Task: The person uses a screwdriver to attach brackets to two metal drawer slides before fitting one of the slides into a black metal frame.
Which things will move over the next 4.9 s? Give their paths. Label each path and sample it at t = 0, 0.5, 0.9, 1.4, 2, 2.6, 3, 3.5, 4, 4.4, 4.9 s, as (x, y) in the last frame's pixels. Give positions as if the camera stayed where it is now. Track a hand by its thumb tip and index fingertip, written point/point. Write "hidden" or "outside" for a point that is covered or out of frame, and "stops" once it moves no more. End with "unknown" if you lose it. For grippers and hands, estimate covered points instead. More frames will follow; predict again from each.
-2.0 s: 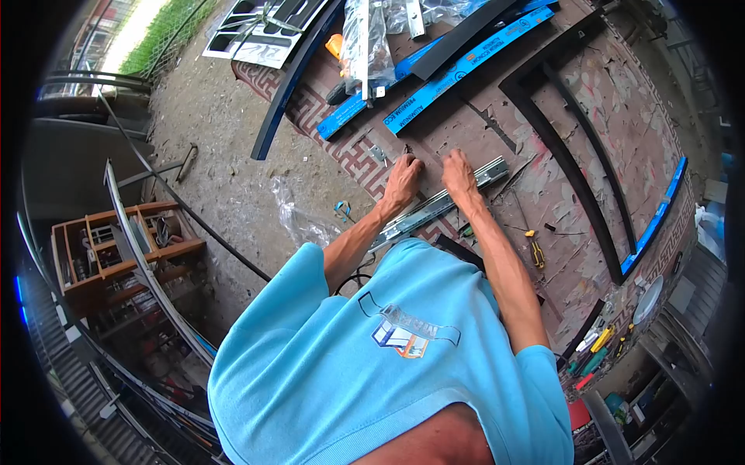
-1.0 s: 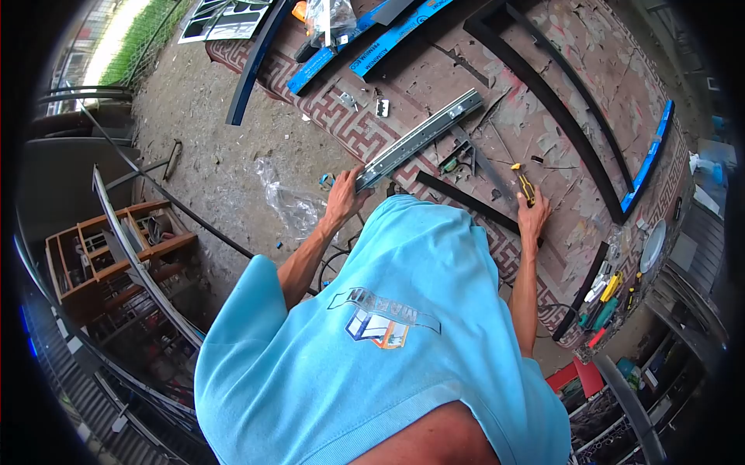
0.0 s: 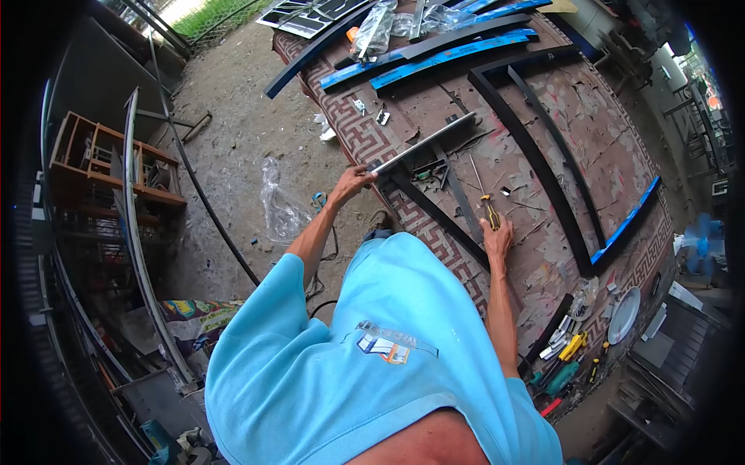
long clear plastic bag: (431, 20) (431, 20) (431, 20) (431, 20) (431, 20) (431, 20) (431, 20) (431, 20) (436, 19) outside (445, 3)
small metal bracket: (383, 117) (383, 117) (383, 117) (396, 108) (386, 109) (404, 105) (403, 107) (413, 120) (412, 135) (411, 147) (406, 156)
small metal bracket: (360, 107) (360, 107) (360, 107) hidden hidden (389, 89) (404, 88) hidden hidden hidden hidden
left hand: (375, 175)/(372, 172) (367, 157)/(370, 135) (369, 107)/(366, 96) (375, 106)/(378, 102) (372, 108)/(374, 105) (386, 84)/(386, 84) (401, 82)/(407, 80) (451, 23)/(460, 18) (447, 4)/(443, 3) outside outside
right hand: (483, 221)/(499, 212) (483, 220)/(499, 213) (420, 118)/(428, 113) (393, 101)/(396, 102) (381, 105)/(388, 102) (406, 95)/(404, 93) (400, 95)/(401, 88) (422, 102)/(414, 106) (400, 117)/(400, 118) (419, 131)/(411, 136) (413, 134)/(406, 139)

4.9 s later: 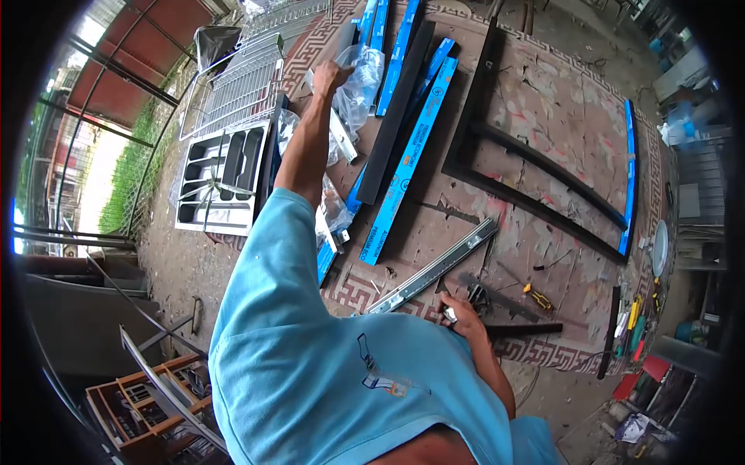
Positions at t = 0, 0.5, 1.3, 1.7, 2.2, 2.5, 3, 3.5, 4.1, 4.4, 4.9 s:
metal drawer slide: (334, 122) (334, 122) (334, 122) (334, 122) (320, 116) (310, 128) (297, 130) (283, 132) (470, 259) (470, 297) (464, 281)
long clear plastic bag: (355, 91) (327, 72) (372, 107) (374, 105) (404, 110) (403, 114) (380, 107) (382, 101) (386, 117) (386, 117) (393, 115)
left hand: (352, 68)/(339, 71) (302, 48)/(308, 24) (371, 72)/(371, 29) (378, 62)/(367, 15) (355, 150)/(334, 144) (330, 156)/(328, 153) (305, 150)/(305, 143) (303, 189)/(290, 160) (425, 292)/(428, 247) (356, 173)/(361, 162) (356, 155)/(361, 147)
right hand: (444, 294)/(441, 303) (441, 292)/(440, 303) (374, 63)/(370, 66) (377, 50)/(370, 52) (424, 79)/(422, 79) (436, 84)/(433, 86) (397, 70)/(392, 75) (405, 55)/(406, 54) (496, 245)/(495, 235) (487, 286)/(488, 279) (481, 274)/(482, 266)

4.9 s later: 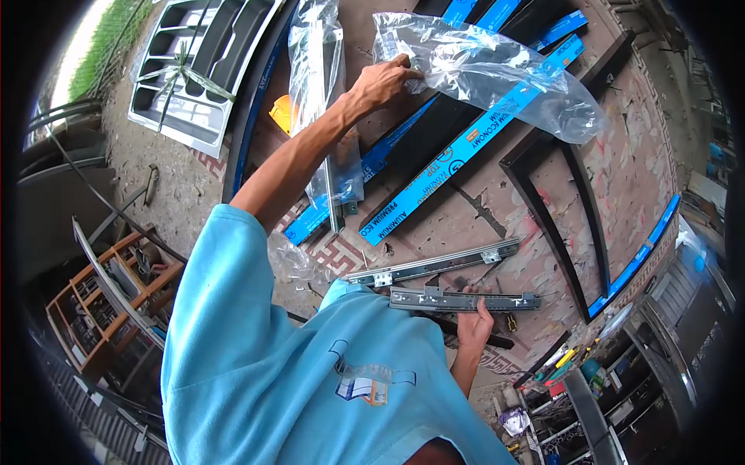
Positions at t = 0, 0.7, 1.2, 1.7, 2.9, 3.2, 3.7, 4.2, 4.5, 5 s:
metal drawer slide: (464, 302) (458, 301) (457, 299) (457, 300) (456, 298) (457, 296) (457, 295) (463, 296) (485, 324) (491, 337)
long clear plastic bag: (489, 67) (489, 67) (489, 67) (487, 77) (481, 93) (480, 92) (472, 91) (482, 77) (507, 67) (507, 67)
left hand: (407, 88)/(417, 80) (404, 88)/(417, 69) (402, 90)/(414, 70) (389, 103)/(411, 84) (384, 107)/(407, 82) (386, 105)/(409, 84) (385, 103)/(410, 88) (398, 85)/(417, 62) (461, 320)/(470, 283) (461, 345)/(461, 326)
right hand: (483, 299)/(486, 289) (476, 297)/(479, 287) (476, 294)/(475, 287) (475, 293)/(476, 285) (474, 287)/(475, 280) (474, 284)/(475, 278) (474, 284)/(474, 279) (478, 291)/(477, 283) (495, 322)/(498, 309) (491, 328)/(490, 317)

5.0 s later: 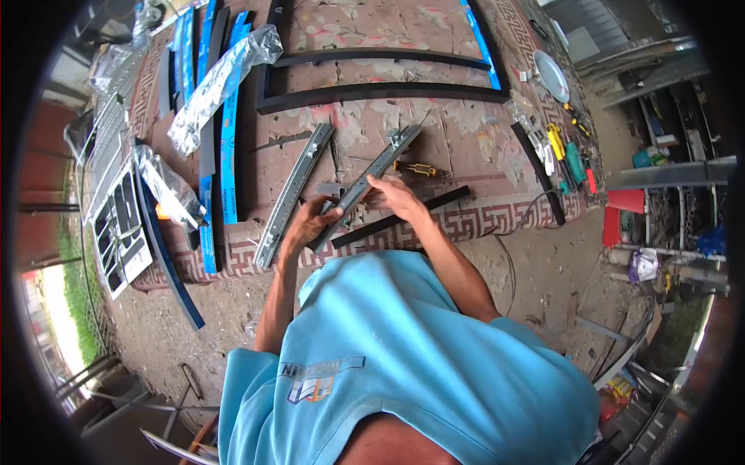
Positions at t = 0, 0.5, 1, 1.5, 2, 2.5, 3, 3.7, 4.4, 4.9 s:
metal drawer slide: (367, 184) (355, 173) (413, 175) (417, 163) (493, 173) (495, 171) (534, 85) (469, 85) (467, 88) (462, 92)
yellow and black screwdriver: (407, 166) (423, 173) (507, 166) (469, 190) (524, 206) (521, 209) (530, 166) (536, 150) (536, 156) (534, 157)
left hand: (341, 214)/(335, 205) (309, 215)/(307, 205) (348, 205)/(345, 192) (389, 146)/(394, 138) (476, 148)/(472, 125) (492, 145)/(473, 132) (551, 93)/(521, 54) (484, 111)/(474, 76) (484, 119)/(472, 90) (480, 125)/(469, 91)
right hand: (371, 182)/(368, 180) (439, 182)/(435, 164) (492, 176)/(492, 174) (473, 216)/(471, 204) (521, 231)/(520, 218) (523, 225)/(521, 213) (528, 178)/(530, 170) (549, 164)/(543, 146) (550, 166)/(541, 149) (549, 168)/(539, 150)

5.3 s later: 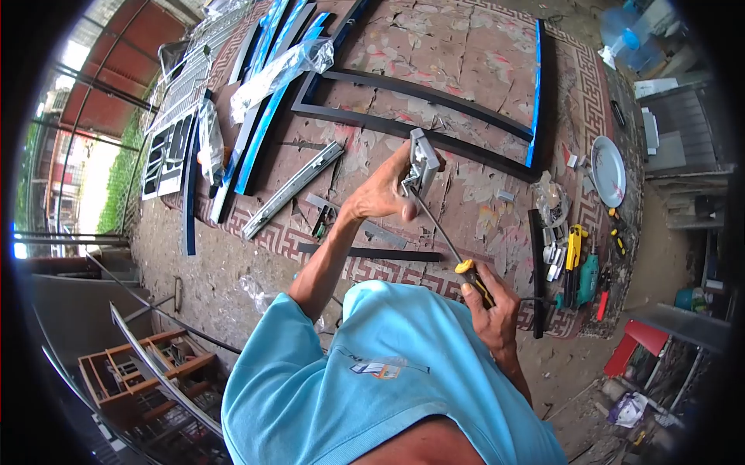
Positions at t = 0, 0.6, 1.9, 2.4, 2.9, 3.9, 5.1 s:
metal drawer slide: (421, 165) (436, 164) (454, 170) (463, 177) (448, 178) (451, 185) (459, 181)
yellow and black screwdriver: (467, 270) (463, 277) (468, 281) (471, 287) (466, 291) (465, 298) (482, 290)
left hand: (421, 220)/(434, 155) (402, 142)/(443, 161) (413, 141)/(463, 154) (438, 146)/(443, 182) (428, 149)/(442, 185) (425, 159)/(432, 191) (425, 150)/(458, 171)
right hand: (467, 286)/(478, 262) (457, 291)/(470, 267) (485, 297)/(451, 280) (471, 315)/(453, 287) (460, 313)/(456, 287) (462, 324)/(451, 306) (492, 313)/(481, 294)

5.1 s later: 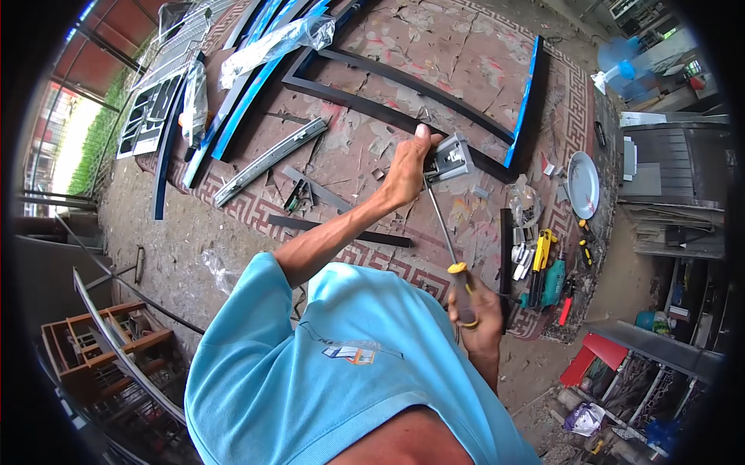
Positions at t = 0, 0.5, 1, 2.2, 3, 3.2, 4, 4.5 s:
metal drawer slide: (446, 160) (457, 174) (440, 168) (441, 141) (467, 207) (470, 197) (463, 185) (443, 168)
yellow and black screwdriver: (458, 271) (452, 281) (441, 281) (455, 253) (467, 295) (474, 282) (468, 236) (461, 214)
left hand: (420, 124)/(445, 152) (446, 141)/(449, 172) (427, 137)/(428, 170) (420, 113)/(436, 147) (486, 189)/(482, 202) (480, 176)/(483, 186) (436, 215)/(464, 197) (425, 196)/(450, 177)
right hand: (467, 293)/(456, 275) (451, 321)/(431, 305) (433, 312)/(429, 301) (492, 267)/(453, 264) (461, 262)/(464, 257) (469, 243)/(464, 241) (454, 236)/(464, 222) (454, 219)/(461, 202)

